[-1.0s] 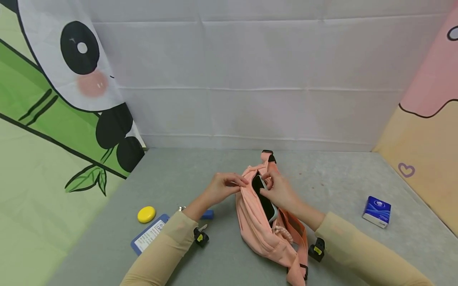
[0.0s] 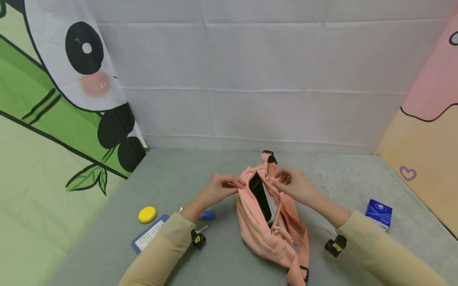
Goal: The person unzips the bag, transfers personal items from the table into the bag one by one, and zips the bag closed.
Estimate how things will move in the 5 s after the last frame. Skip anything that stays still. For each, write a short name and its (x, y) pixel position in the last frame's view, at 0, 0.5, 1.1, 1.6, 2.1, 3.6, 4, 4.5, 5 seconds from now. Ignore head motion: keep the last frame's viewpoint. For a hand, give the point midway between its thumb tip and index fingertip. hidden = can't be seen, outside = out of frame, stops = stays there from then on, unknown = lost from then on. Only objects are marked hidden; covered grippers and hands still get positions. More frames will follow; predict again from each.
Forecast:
blue tissue pack: (379, 214) (379, 214) (379, 214) (379, 214) (379, 214) (377, 223) (369, 220) (337, 203) (304, 187)
right hand: (267, 181) (291, 187) (328, 192) (353, 198) (362, 204) (363, 213) (355, 208) (327, 193) (293, 178)

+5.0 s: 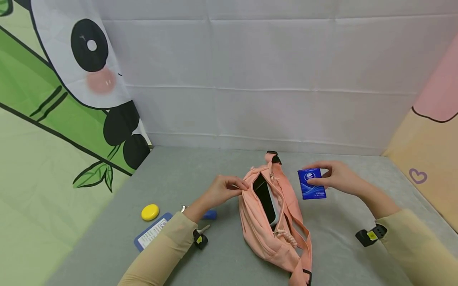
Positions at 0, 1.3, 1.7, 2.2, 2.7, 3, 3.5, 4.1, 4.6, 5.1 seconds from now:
blue tissue pack: (312, 184) (276, 185) (273, 189) (264, 198) stops
right hand: (299, 175) (263, 179) (258, 182) (258, 189) (265, 187) (271, 191) (268, 196) (277, 183) (276, 181) (273, 183)

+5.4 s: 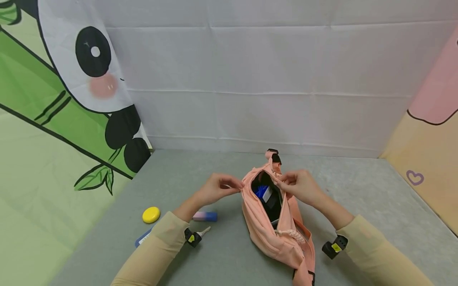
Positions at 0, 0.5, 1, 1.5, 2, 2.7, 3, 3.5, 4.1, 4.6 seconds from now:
pink and blue lipstick tube: (205, 216) (205, 216) (205, 216) (205, 216) (205, 216) (216, 201) (227, 193) (242, 181) (258, 185) (266, 193)
left hand: (235, 188) (214, 193) (200, 207) (202, 216) (201, 216) (212, 200) (223, 193) (235, 181) (249, 183) (256, 190)

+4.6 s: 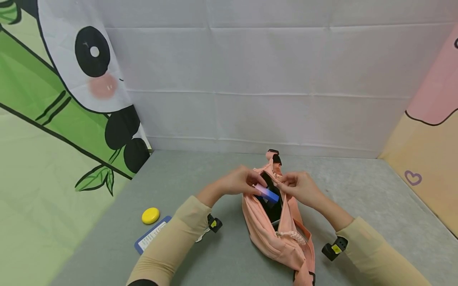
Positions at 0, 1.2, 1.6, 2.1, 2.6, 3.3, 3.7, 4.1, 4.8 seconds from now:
pink waist bag: (276, 222) (280, 215) (280, 215) (281, 214) (280, 217) (279, 217) (279, 217) (279, 217) (282, 212)
left hand: (257, 190) (253, 183) (254, 202) (255, 210) (252, 210) (252, 210) (253, 211) (261, 225) (265, 221)
right hand: (270, 186) (273, 180) (273, 180) (272, 181) (278, 186) (275, 227) (275, 226) (273, 224) (273, 216)

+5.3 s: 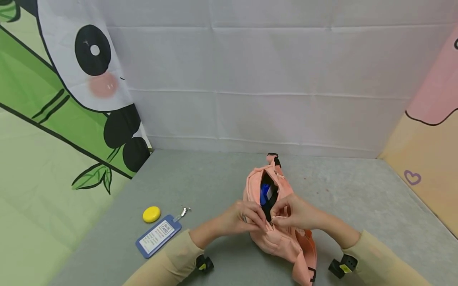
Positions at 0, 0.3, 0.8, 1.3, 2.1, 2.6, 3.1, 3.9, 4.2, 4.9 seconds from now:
left hand: (258, 230) (258, 230) (257, 237) (254, 227) (245, 232) (246, 231) (249, 231) (249, 226) (257, 230) (246, 169)
right hand: (267, 220) (266, 214) (268, 191) (266, 188) (260, 170) (261, 171) (255, 172) (258, 169) (262, 169) (263, 171)

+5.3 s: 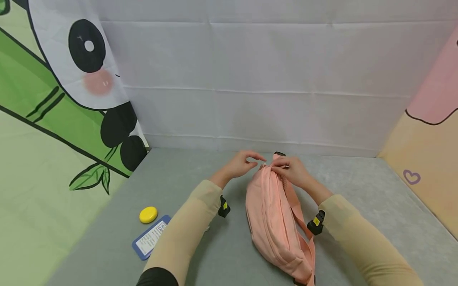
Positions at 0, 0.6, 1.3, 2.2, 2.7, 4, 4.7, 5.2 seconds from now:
left hand: (255, 162) (259, 165) (261, 166) (259, 163) (258, 170) (254, 186) (258, 220) (261, 246)

